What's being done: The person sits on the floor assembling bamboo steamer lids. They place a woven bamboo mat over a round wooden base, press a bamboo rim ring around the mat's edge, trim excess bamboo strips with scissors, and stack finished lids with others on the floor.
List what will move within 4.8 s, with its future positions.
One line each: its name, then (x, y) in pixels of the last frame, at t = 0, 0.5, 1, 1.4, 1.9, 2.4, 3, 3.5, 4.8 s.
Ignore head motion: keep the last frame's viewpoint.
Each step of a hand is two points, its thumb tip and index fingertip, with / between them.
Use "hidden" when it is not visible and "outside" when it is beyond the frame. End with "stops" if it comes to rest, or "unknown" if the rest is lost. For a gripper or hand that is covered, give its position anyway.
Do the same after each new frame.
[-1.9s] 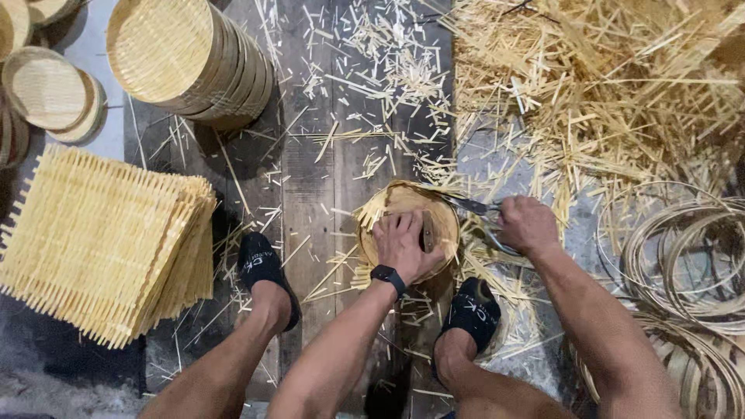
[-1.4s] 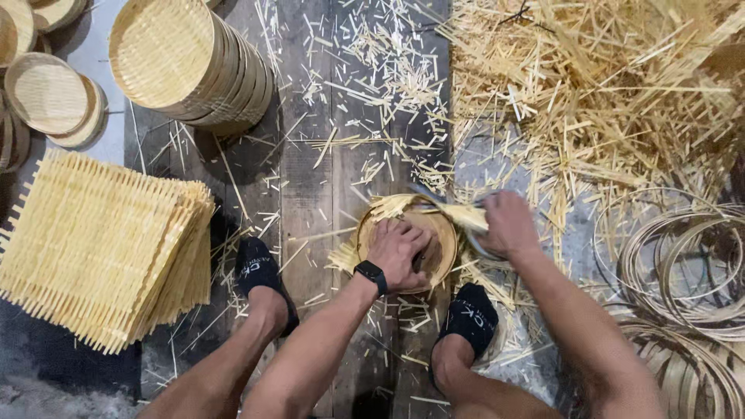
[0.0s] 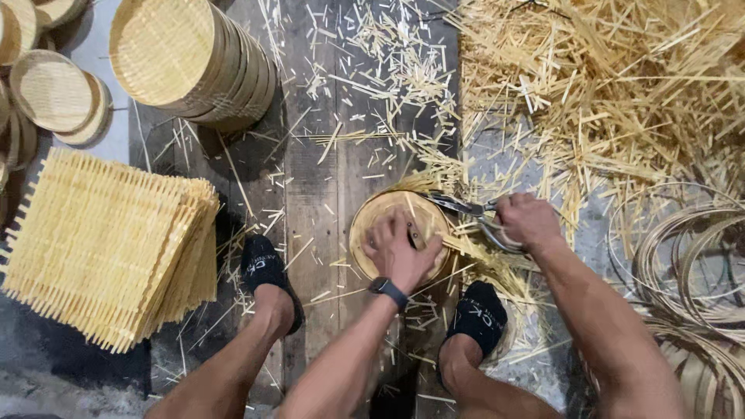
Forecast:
metal scissors: (477, 213) (469, 211) (521, 197) (531, 209) stops
round woven bamboo lid: (402, 237) (409, 240) (405, 242) (415, 250) (415, 250) (415, 249) (414, 240) (437, 211) (182, 39)
round wooden base: (405, 239) (411, 242) (409, 243) (412, 254) (412, 253) (414, 248) (415, 239) (447, 232) (497, 267)
left hand: (434, 248)/(406, 205) (433, 266)/(429, 217) (426, 260)/(431, 223) (415, 201)/(407, 198) (388, 195)/(383, 195) (373, 230)/(367, 228) (395, 277)/(401, 276) (415, 232)/(411, 209) (223, 101)/(225, 78)
right hand: (485, 221)/(500, 206) (483, 223)/(500, 203) (511, 208)/(539, 202) (471, 239)/(481, 233) (464, 277)/(471, 253) (504, 233)/(507, 229) (454, 269)/(456, 274) (431, 250)/(456, 217) (523, 282)/(513, 267)

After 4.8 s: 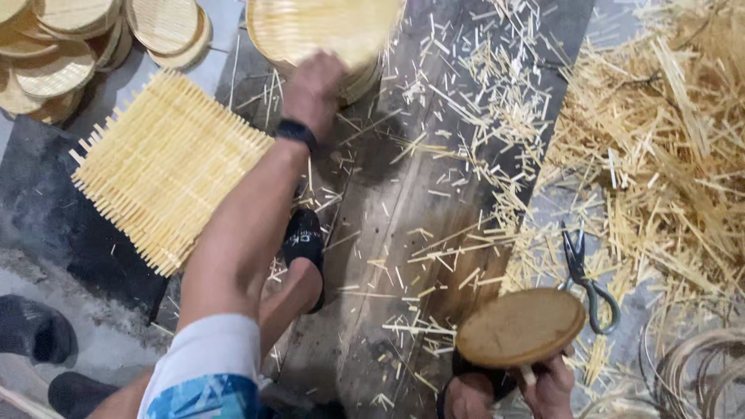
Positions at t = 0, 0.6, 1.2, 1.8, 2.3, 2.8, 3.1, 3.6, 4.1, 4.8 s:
round woven bamboo lid: (322, 23) (298, 10) (304, 22) stops
round wooden base: (520, 328) (514, 320) (456, 237) (450, 235) hidden hidden hidden hidden hidden hidden
square woven bamboo mat: (172, 169) (172, 169) (172, 169) (78, 116) (456, 254) (435, 256) (461, 261) stops
thin bamboo rim ring: hidden hidden hidden hidden hidden hidden hidden (551, 323) (515, 416) (493, 293)
left hand: (331, 88)/(342, 69) (305, 66)/(311, 52) (391, 207)/(389, 194) (175, 138)/(160, 111) (415, 268)/(414, 245) (373, 239)/(363, 224) (356, 212)/(339, 190) (473, 205)/(495, 212) (492, 238)/(487, 300) (434, 202)/(440, 229)
right hand: (543, 352)/(536, 333) (537, 344)/(534, 319) (516, 271)/(500, 262) (502, 293)/(489, 290) (489, 275)/(496, 268) (563, 316)/(587, 311) (634, 373)/(639, 370) outside (499, 321)/(513, 313) (613, 262)/(582, 282)

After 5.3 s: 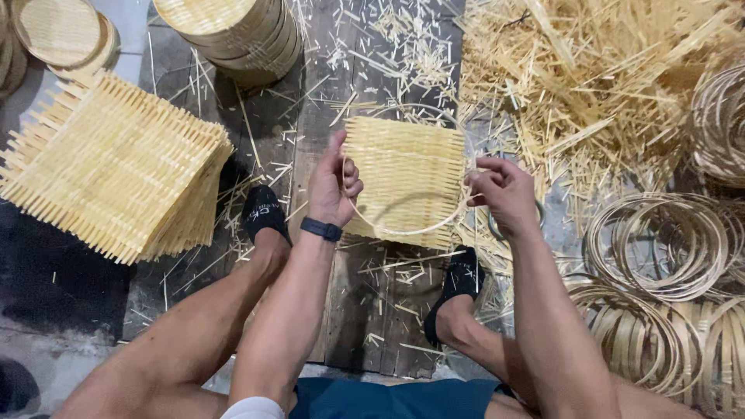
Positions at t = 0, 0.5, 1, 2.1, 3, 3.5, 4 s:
square woven bamboo mat: (403, 180) (403, 180) (403, 180) (401, 173) (413, 181) (400, 190) (398, 199)
thin bamboo rim ring: (406, 175) (397, 193) (397, 190) (409, 198) (408, 201) (400, 206) (397, 211)
left hand: (340, 147)/(350, 148) (346, 184)/(343, 179) (348, 187)/(343, 188) (393, 154)/(390, 144) (393, 156)/(392, 152) (388, 158)/(387, 163) (389, 159)/(378, 172)
right hand: (474, 173)/(475, 165) (445, 194)/(449, 185) (445, 184)/(450, 179) (379, 247)/(386, 197) (374, 256)/(376, 214) (411, 162)/(409, 155) (424, 163)/(425, 178)

